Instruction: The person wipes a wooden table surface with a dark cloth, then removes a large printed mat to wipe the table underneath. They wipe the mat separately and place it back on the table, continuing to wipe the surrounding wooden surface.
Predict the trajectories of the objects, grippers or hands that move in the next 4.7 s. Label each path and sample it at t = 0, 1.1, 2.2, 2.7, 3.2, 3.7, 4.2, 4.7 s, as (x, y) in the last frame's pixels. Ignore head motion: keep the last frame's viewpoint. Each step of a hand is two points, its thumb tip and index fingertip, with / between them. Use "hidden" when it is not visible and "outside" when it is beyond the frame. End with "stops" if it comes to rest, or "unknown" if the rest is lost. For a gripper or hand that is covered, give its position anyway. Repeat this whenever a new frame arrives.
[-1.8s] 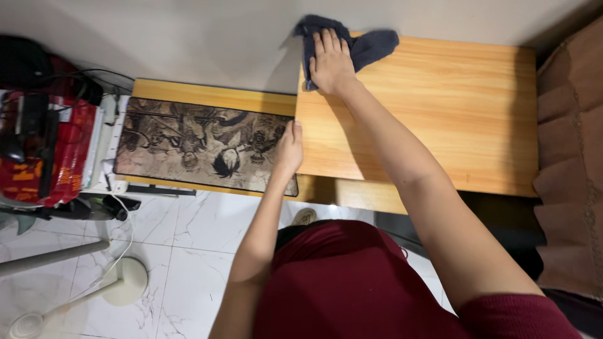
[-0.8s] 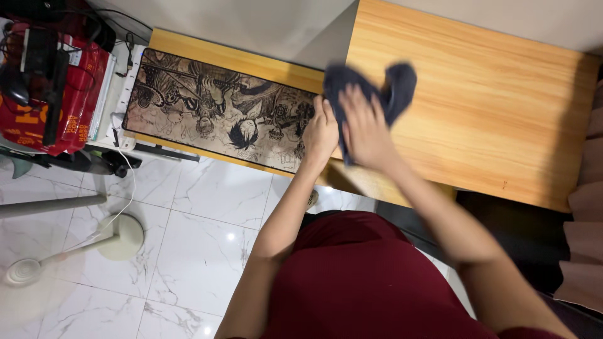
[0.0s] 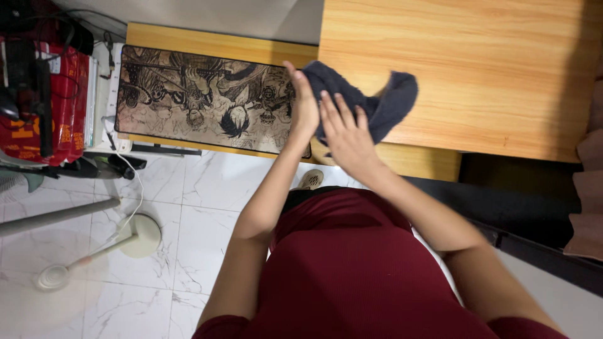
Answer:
dark blue cloth: (358, 105) outside (543, 143) (581, 82) (574, 64) (557, 144) (467, 40) (473, 30)
left hand: (296, 73)/(283, 59) (464, 182)/(485, 141) (469, 164)/(496, 120) (477, 154)/(498, 113) (475, 152)/(496, 113) (473, 155)/(494, 115) (462, 164)/(475, 131) (374, 157)/(393, 118)
right hand: (337, 133)/(327, 101) (567, 172)/(601, 155) (524, 156)/(553, 128) (563, 71)/outside (578, 41)/outside (530, 131)/(584, 110) (442, 23)/outside (452, 1)/outside

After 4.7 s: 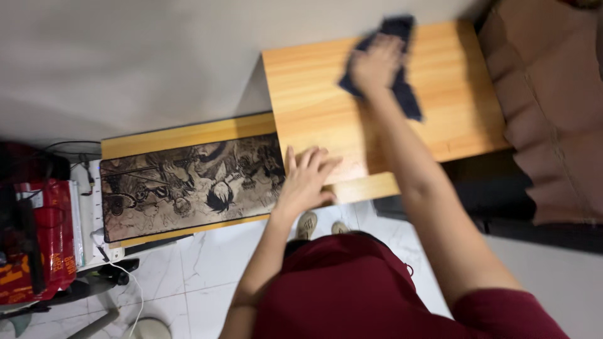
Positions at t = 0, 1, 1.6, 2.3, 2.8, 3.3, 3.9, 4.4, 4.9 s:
dark blue cloth: (382, 68) (350, 159) (321, 144) (269, 119) (239, 116) (328, 158) (372, 177) (387, 177) (408, 179)
left hand: (338, 195)/(339, 159) (331, 192)/(323, 137) (270, 149)/(272, 138) (255, 153)/(272, 145) (199, 148)/(246, 147) (261, 204)/(256, 163) (279, 221)/(302, 195) (281, 203)/(306, 191) (284, 204)/(312, 195)
right hand: (355, 54)/(378, 35) (345, 170)/(339, 141) (298, 148)/(302, 117) (245, 131)/(254, 95) (217, 128)/(226, 93) (322, 144)/(355, 142) (383, 168)/(416, 179) (394, 171)/(430, 181) (425, 171)/(448, 180)

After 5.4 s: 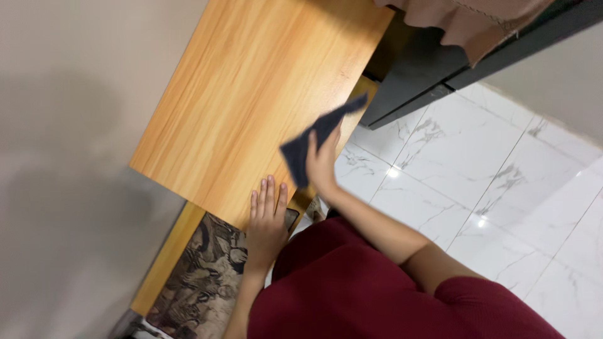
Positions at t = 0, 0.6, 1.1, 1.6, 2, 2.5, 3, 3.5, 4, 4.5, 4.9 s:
dark blue cloth: (316, 143) (242, 195) (248, 259) (255, 264) (253, 264) (233, 240) (213, 234) (219, 248) (181, 305) (183, 264) (177, 256)
large anime-print desk mat: (207, 278) (207, 278) (207, 278) (207, 278) (207, 278) (207, 278) (195, 279) (195, 298) outside outside outside
left hand: (282, 211)/(283, 183) (181, 277)/(174, 238) (235, 300)/(237, 295) (225, 285)/(237, 278) (233, 272)/(247, 265) (243, 278)/(250, 277) (239, 269)/(255, 262) (236, 277)/(249, 265) (221, 300)/(233, 277) outside outside
right hand: (316, 130)/(340, 111) (218, 212)/(197, 197) (226, 263)/(222, 252) (239, 259)/(238, 252) (239, 259)/(235, 253) (213, 244)/(226, 236) (200, 240)/(183, 230) (195, 257)/(196, 247) (153, 296)/(157, 297) (149, 255)/(157, 255) (152, 247)/(163, 244)

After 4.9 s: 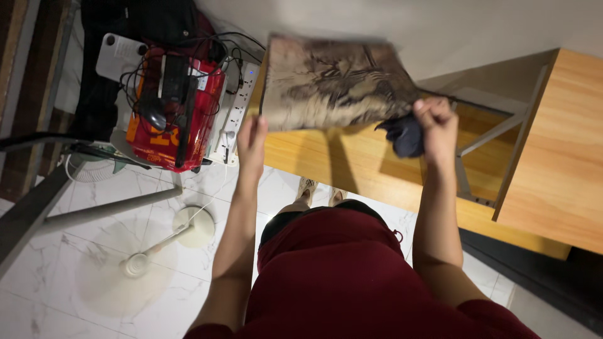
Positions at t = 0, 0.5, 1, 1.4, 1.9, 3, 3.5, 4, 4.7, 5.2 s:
dark blue cloth: (405, 134) (369, 188) (370, 185) (363, 180) (379, 207) (487, 243) (518, 226) (482, 228) outside outside
large anime-print desk mat: (334, 87) (321, 124) (329, 125) (348, 136) (470, 133) outside (599, 161) (536, 161) (527, 150) (540, 124)
left hand: (263, 122)/(266, 125) (280, 168)/(280, 171) (285, 160)/(283, 165) (255, 143)/(257, 137) (362, 148)/(387, 156) (346, 111)/(346, 99) (343, 101)/(356, 96) (312, 123)/(314, 105) (287, 106)/(292, 98) (312, 45)/(312, 39)
right hand: (415, 106)/(415, 115) (364, 160)/(362, 167) (365, 162)/(365, 166) (354, 150)/(347, 148) (413, 161)/(403, 164) (553, 211)/(551, 200) (576, 185)/(564, 175) (524, 188)/(516, 185) outside outside

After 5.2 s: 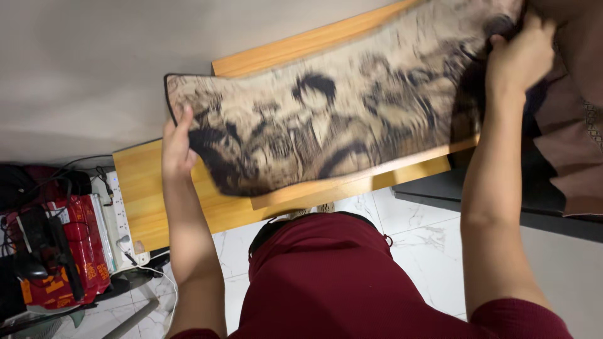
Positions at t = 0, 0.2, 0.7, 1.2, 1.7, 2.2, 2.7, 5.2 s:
dark blue cloth: (490, 99) (485, 118) (477, 142) (461, 141) (470, 150) (432, 191) (276, 219) (282, 101)
large anime-print desk mat: (344, 113) (346, 96) (337, 98) (334, 99) (347, 99) (250, 108) stops
left hand: (189, 109)/(195, 102) (210, 126)/(205, 122) (211, 139)/(202, 126) (200, 137)/(197, 125) (224, 138)/(221, 123) (247, 158)/(239, 140) (233, 186)/(214, 175) (217, 190)/(193, 166)
right hand: (493, 50)/(526, 27) (480, 84)/(508, 57) (453, 126)/(471, 83) (450, 122)/(452, 105) (469, 122)/(477, 102) (498, 163)/(469, 162) (282, 208)/(283, 211) (281, 117)/(284, 98)

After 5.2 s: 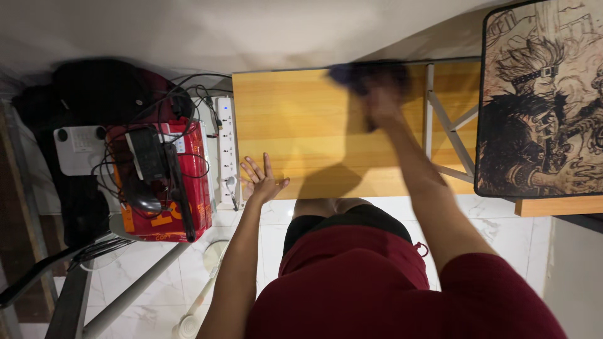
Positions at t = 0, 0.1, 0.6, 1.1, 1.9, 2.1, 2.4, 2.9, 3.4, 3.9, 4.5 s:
dark blue cloth: (372, 83) (398, 86) (303, 141) (288, 158) (283, 171) (177, 215) (177, 215) (263, 146) (243, 156) (236, 106) (242, 99)
left hand: (290, 181)/(264, 155) (290, 182)/(264, 156) (286, 186)/(261, 160) (284, 184)/(256, 161) (281, 187)/(250, 178) (281, 187)/(251, 177) (270, 178)/(240, 168) (280, 192)/(245, 179) (278, 192)/(245, 180) (273, 193)/(241, 182) (273, 195)/(241, 181)
right hand: (362, 98)/(368, 75) (380, 89)/(395, 72) (318, 154)/(305, 142) (308, 176)/(295, 163) (286, 175)/(273, 166) (270, 250)/(246, 253) (284, 236)/(256, 224) (272, 161)/(259, 150) (252, 171)/(235, 163) (239, 117)/(231, 99) (246, 114)/(230, 98)

